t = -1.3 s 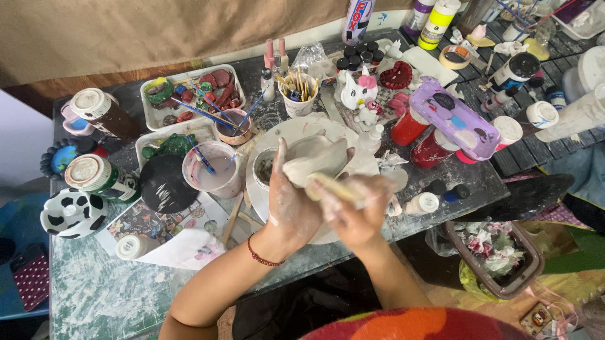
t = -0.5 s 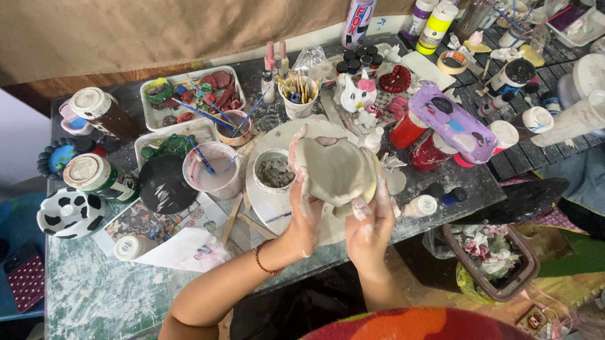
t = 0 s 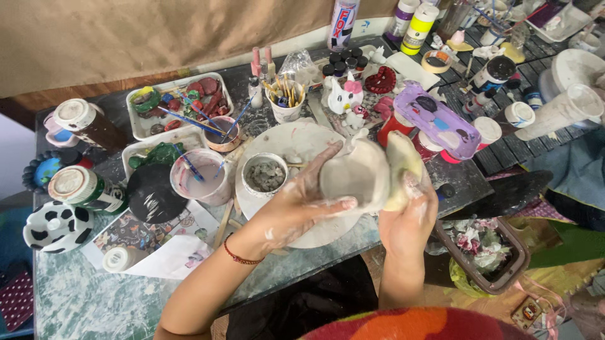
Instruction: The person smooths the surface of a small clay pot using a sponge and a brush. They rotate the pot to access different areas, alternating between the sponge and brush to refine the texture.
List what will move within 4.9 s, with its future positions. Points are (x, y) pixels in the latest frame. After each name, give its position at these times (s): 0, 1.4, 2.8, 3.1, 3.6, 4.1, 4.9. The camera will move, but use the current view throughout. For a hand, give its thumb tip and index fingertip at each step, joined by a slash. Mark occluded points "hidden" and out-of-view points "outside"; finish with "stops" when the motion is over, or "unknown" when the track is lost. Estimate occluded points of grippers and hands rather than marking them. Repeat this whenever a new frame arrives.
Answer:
small gray clay pot: (354, 177) (330, 162) (333, 164) (329, 156) (328, 159) (325, 166) (320, 160)
yellow sponge: (402, 168) (368, 189) (372, 190) (368, 192) (366, 186) (350, 186) (342, 210)
left hand: (348, 205)/(342, 143) (313, 169)/(317, 144) (321, 170)/(324, 142) (312, 164)/(317, 135) (313, 167)/(320, 136) (310, 157)/(321, 143) (308, 152)/(317, 139)
right hand: (413, 180)/(401, 144) (360, 201)/(357, 180) (373, 200)/(355, 178) (376, 196)/(355, 181) (377, 184)/(355, 180) (360, 194)/(336, 184) (334, 218)/(321, 203)

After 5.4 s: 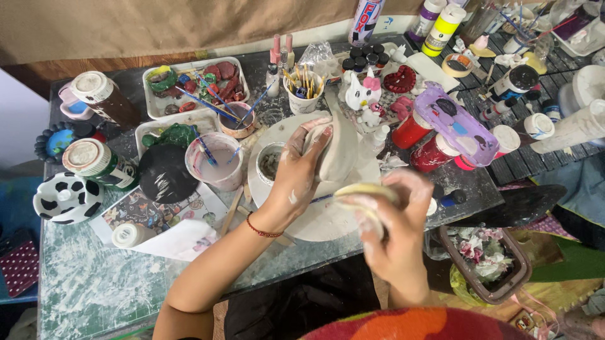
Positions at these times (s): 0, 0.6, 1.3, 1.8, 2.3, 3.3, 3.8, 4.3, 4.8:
small gray clay pot: (336, 148) (345, 158) (350, 175) (349, 169) (350, 191) (350, 181) (359, 172) (358, 181) (342, 153)
yellow sponge: (367, 203) (352, 207) (396, 163) (361, 206) (390, 157) (389, 159) (356, 209) (399, 158) (349, 199)
left hand: (325, 135)/(328, 124) (333, 146)/(346, 137) (340, 163)/(354, 148) (343, 164)/(355, 147) (351, 177)/(365, 160) (353, 164)/(364, 153) (354, 164)/(363, 152) (360, 166)/(368, 157) (336, 156)/(350, 148)
right hand: (357, 211)/(344, 194) (349, 218)/(342, 200) (407, 166)/(386, 151) (355, 219)/(350, 201) (397, 161)/(384, 142) (397, 164)/(380, 143) (339, 219)/(339, 206) (398, 161)/(391, 140) (337, 207)/(338, 195)

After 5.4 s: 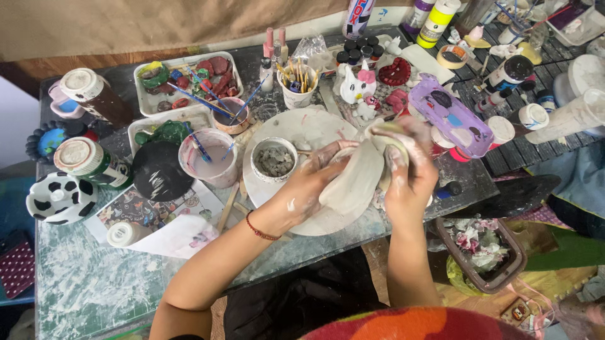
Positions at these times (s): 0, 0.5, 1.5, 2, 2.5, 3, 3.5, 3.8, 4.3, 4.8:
small gray clay pot: (355, 176) (359, 188) (345, 164) (348, 164) (342, 149) (345, 158) (345, 167) (337, 149) (338, 146) (341, 134)
yellow sponge: (391, 146) (400, 188) (384, 168) (385, 150) (355, 185) (379, 140) (380, 154) (340, 191) (357, 169) (366, 187)
left hand: (347, 161)/(359, 147) (355, 167)/(365, 159) (337, 148)/(349, 139) (339, 148)/(349, 140) (332, 149)/(342, 137) (338, 141)/(344, 136) (336, 143)/(343, 136) (326, 140)/(336, 132) (326, 134)/(332, 133) (323, 136)/(332, 127)
right hand: (393, 150)/(381, 133) (407, 199)/(399, 172) (380, 174)/(376, 155) (387, 155)/(382, 135) (345, 195)/(348, 180) (378, 144)/(373, 130) (377, 161)/(373, 138) (330, 200)/(325, 185) (360, 179)/(358, 169) (355, 197)/(356, 179)

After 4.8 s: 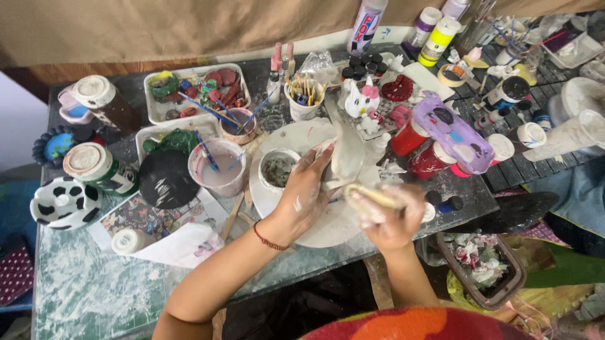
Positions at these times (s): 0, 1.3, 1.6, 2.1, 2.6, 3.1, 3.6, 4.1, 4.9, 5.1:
small gray clay pot: (346, 149) (276, 105) (287, 121) (302, 122) (295, 126) (304, 133) (292, 131) (298, 132) (298, 125) (295, 120)
yellow sponge: (371, 201) (345, 110) (357, 110) (364, 91) (374, 148) (374, 110) (364, 114) (372, 110) (367, 98) (357, 108)
left hand: (329, 151)/(337, 142) (266, 120)/(268, 103) (280, 131)/(282, 112) (298, 128)/(306, 109) (294, 128)/(294, 104) (304, 136)/(306, 117) (299, 137)/(281, 97) (304, 137)/(288, 109) (303, 129)/(293, 110) (300, 124)/(284, 95)
right hand: (360, 211)/(361, 193) (355, 101)/(335, 83) (370, 114)/(345, 90) (374, 105)/(347, 77) (396, 164)/(366, 153) (361, 145)/(352, 109) (360, 132)/(342, 120) (366, 128)/(348, 118) (360, 111)/(343, 101) (354, 105)/(339, 103)

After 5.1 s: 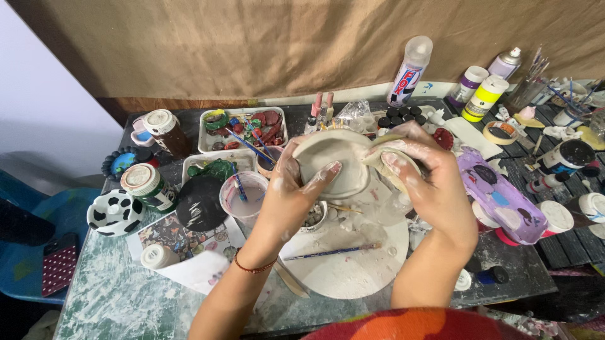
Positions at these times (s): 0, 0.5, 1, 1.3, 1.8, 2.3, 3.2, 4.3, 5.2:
small gray clay pot: (333, 164) (345, 175) (345, 179) (337, 172) (335, 173) (329, 170) (335, 173) (335, 172) (332, 161)
yellow sponge: (391, 161) (407, 155) (420, 169) (405, 161) (405, 162) (413, 169) (406, 166) (398, 167) (404, 156)
left hand: (337, 169)/(326, 141) (344, 178)/(349, 167) (349, 180)/(341, 179) (337, 178)/(335, 159) (336, 177)/(333, 159) (332, 175)/(320, 158) (338, 179)/(332, 154) (338, 177)/(323, 142) (331, 176)/(317, 137)
right hand: (389, 158)/(375, 154) (394, 172)/(386, 151) (397, 191)/(397, 163) (385, 184)/(382, 161) (382, 182)/(383, 157) (392, 189)/(392, 160) (382, 179)/(386, 159) (382, 187)/(377, 166) (385, 172)/(382, 150)

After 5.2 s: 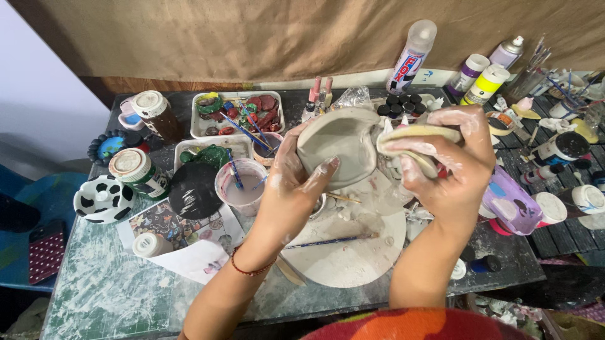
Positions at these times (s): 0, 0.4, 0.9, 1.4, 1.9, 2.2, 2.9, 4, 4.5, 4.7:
small gray clay pot: (338, 148) (345, 154) (339, 147) (341, 141) (335, 134) (326, 144) (328, 155) (331, 159) (334, 140) (326, 146)
yellow sponge: (416, 144) (402, 146) (389, 143) (417, 152) (403, 160) (403, 169) (397, 136) (369, 141) (372, 148) (372, 145)
left hand: (337, 164)/(324, 123) (343, 165)/(330, 124) (339, 161)/(324, 121) (297, 135)/(332, 105) (286, 121)/(327, 89) (272, 117)/(318, 79) (285, 125)/(332, 111) (297, 135)/(332, 120) (343, 159)/(335, 117) (302, 126)/(340, 124)
right hand: (395, 161)/(394, 138) (390, 159)/(387, 141) (373, 159)/(374, 137) (424, 145)/(414, 133) (416, 144)/(396, 130) (418, 154)/(395, 144) (381, 152)/(385, 126) (349, 158)/(349, 135) (368, 161)/(370, 131) (367, 154)/(382, 125)

